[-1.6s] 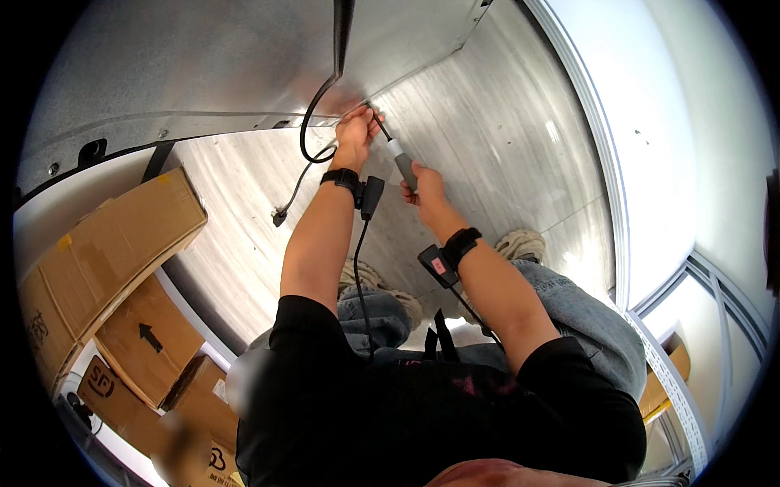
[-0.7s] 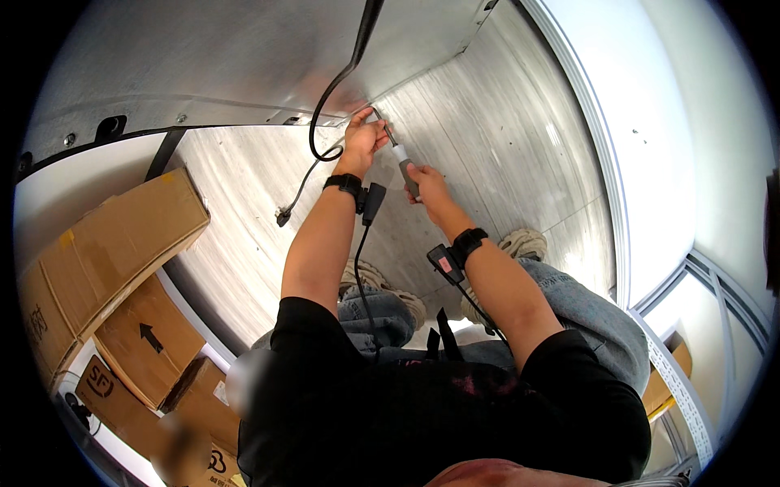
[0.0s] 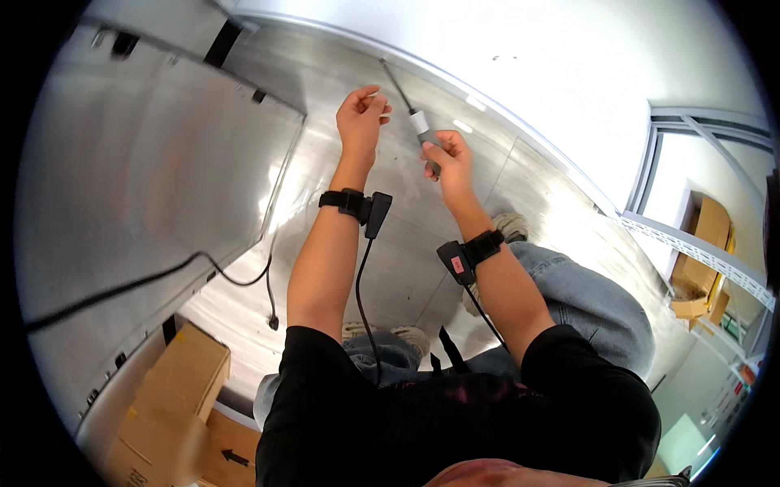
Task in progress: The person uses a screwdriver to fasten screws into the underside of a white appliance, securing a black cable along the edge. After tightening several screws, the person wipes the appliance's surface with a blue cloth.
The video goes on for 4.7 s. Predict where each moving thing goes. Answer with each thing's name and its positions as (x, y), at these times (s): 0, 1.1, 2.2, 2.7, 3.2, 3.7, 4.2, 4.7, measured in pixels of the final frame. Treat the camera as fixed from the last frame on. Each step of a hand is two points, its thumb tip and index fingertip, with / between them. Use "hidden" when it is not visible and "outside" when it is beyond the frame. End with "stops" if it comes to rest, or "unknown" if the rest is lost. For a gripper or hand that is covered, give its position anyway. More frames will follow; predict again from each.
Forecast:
grey-handled screwdriver: (420, 124) (449, 110) (338, 184) (287, 253) (284, 294) (275, 297) (272, 298) (266, 306)
small metal screw: hidden hidden (245, 191) (224, 286) (213, 274) (209, 267) (206, 265) (200, 276)
left hand: (383, 97)/(380, 89) (395, 79)/(396, 76) (235, 192)/(247, 185) (215, 287)/(227, 281) (207, 275)/(217, 268) (207, 272)/(212, 261) (203, 268)/(210, 258) (208, 273)/(209, 260)
right hand: (427, 142)/(432, 139) (454, 131)/(460, 126) (363, 193)/(361, 179) (318, 246)/(305, 235) (307, 312)/(307, 291) (299, 318)/(302, 300) (295, 319)/(297, 301) (286, 325)/(290, 311)

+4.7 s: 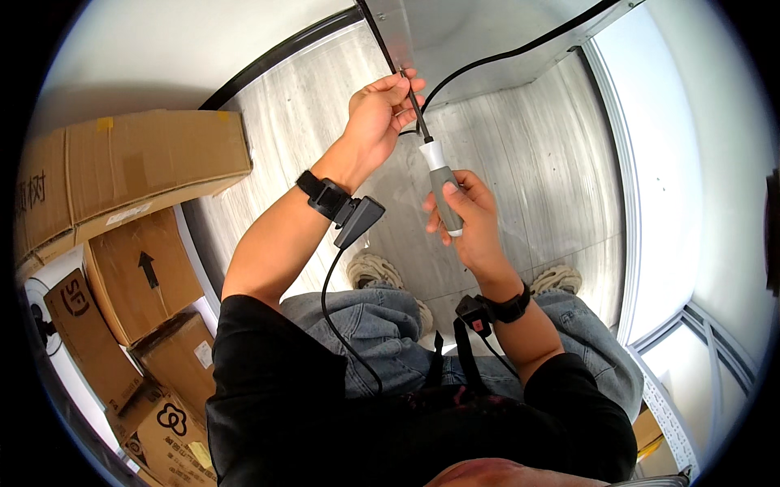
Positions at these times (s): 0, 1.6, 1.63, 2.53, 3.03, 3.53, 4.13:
grey-handled screwdriver: (434, 156) (437, 152) (437, 152) (439, 149) (456, 151) (591, 154) (691, 231)
left hand: (403, 80)/(412, 74) (414, 80)/(418, 75) (413, 80)/(417, 76) (411, 80)/(415, 74) (406, 96)/(416, 75) (493, 148)/(501, 143) (631, 172)/(627, 166)
right hand: (441, 187)/(442, 182) (459, 166)/(430, 181) (461, 164)/(432, 178) (461, 158)/(437, 170) (486, 164)/(455, 181) (630, 161)/(621, 150) (694, 248)/(682, 243)

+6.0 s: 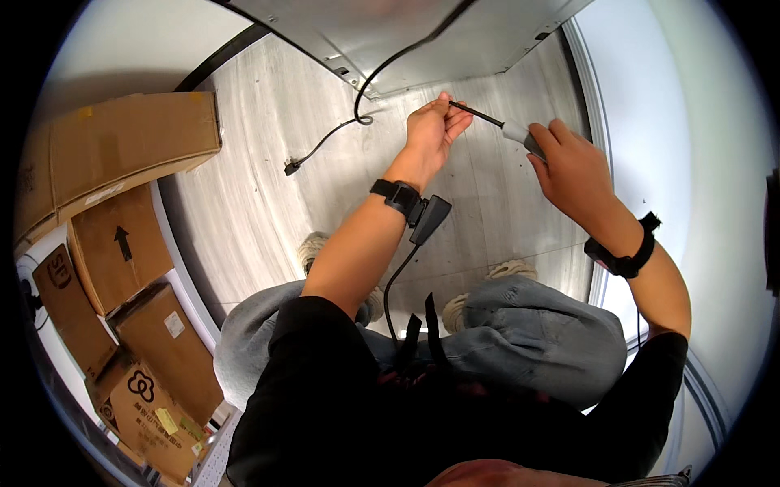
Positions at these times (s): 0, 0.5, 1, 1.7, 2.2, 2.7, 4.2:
grey-handled screwdriver: (513, 131) (423, 157) (397, 152) (393, 153) (389, 151) (388, 150) (395, 149)
small metal screw: (447, 102) (394, 110) (380, 102) (380, 101) (378, 100) (374, 100) hidden
left hand: (442, 92)/(453, 102) (391, 106)/(398, 107) (375, 101)/(381, 99) (375, 99)/(381, 98) (373, 98)/(378, 98) (372, 101)/(382, 100) (380, 108)/(386, 104)
right hand: (536, 158)/(536, 134) (428, 174)/(439, 167) (401, 169)/(407, 165) (396, 167)/(399, 165) (394, 167)/(395, 165) (398, 165)/(395, 167) (411, 166)/(398, 178)

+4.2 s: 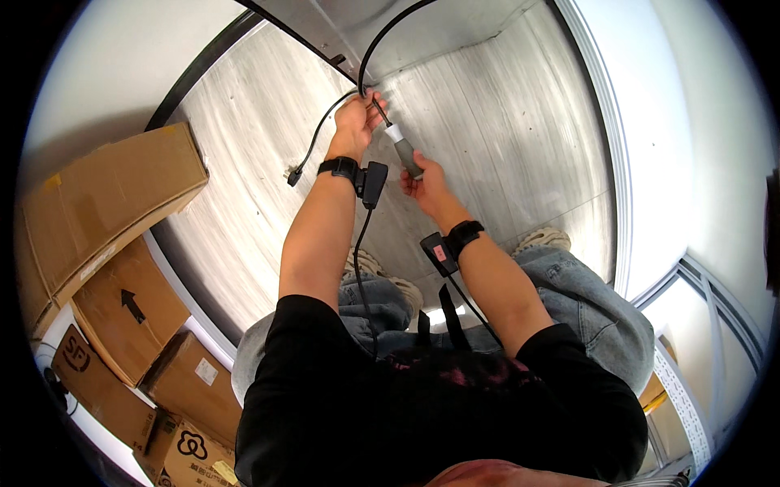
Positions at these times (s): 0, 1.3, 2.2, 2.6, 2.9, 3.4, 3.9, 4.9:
grey-handled screwdriver: (395, 135) (409, 146) (557, 77) hidden hidden hidden hidden hidden
left hand: (369, 95)/(375, 91) (394, 105)/(395, 91) (535, 77)/(535, 58) unknown
right hand: (416, 149)/(405, 164) (418, 152)/(410, 162) (536, 84)/(524, 93) unknown

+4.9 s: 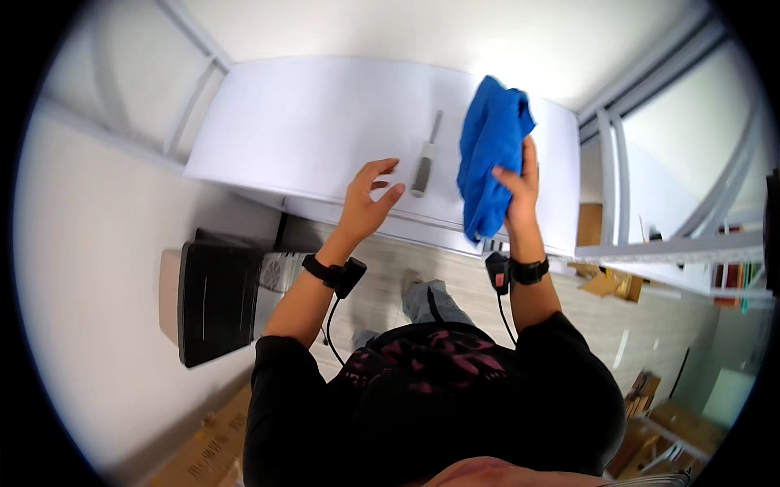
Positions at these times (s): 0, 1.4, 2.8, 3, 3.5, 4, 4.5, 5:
blue cloth: (492, 152) (166, 330) (186, 312) (188, 275) (183, 319) (175, 310) (172, 314) (175, 264)
left hand: (401, 190)/(395, 158) (172, 347)/(160, 323) (209, 347)/(201, 342) stops
right hand: (492, 172)/(509, 128) (192, 319)/(157, 315) (209, 307)/(184, 308) (209, 263)/(185, 263) (202, 317)/(180, 317) (186, 300)/(171, 302) (184, 313)/(168, 311) (184, 256)/(170, 254)

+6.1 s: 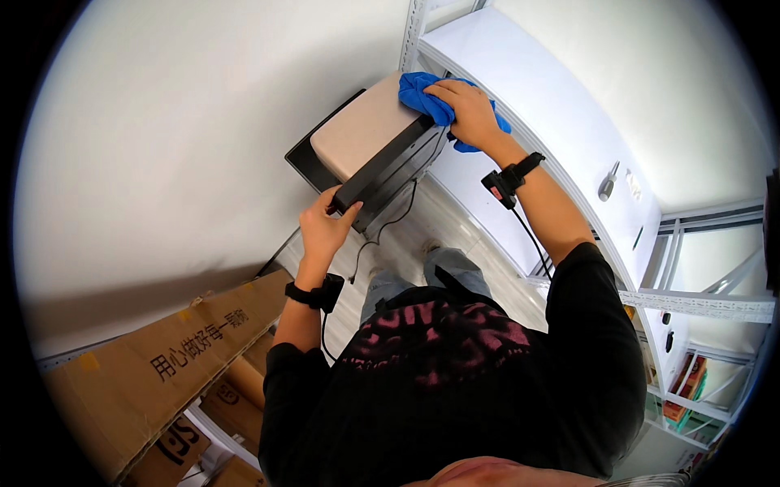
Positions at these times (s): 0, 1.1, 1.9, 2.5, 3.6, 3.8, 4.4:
blue cloth: (444, 106) (444, 104) (452, 104) (439, 155) (442, 155) (436, 158) (450, 97)
left hand: (356, 204)/(344, 189) (348, 206)/(333, 193) (439, 117)/(424, 87) (437, 121)/(422, 91) (439, 119)/(426, 87) (438, 117)/(425, 85) (408, 131)/(386, 111)
right hand: (451, 117)/(428, 93) (449, 118)/(435, 92) (463, 115)/(454, 83) (445, 162)/(436, 136) (438, 154)/(429, 130) (436, 160)/(433, 136) (459, 109)/(448, 82)

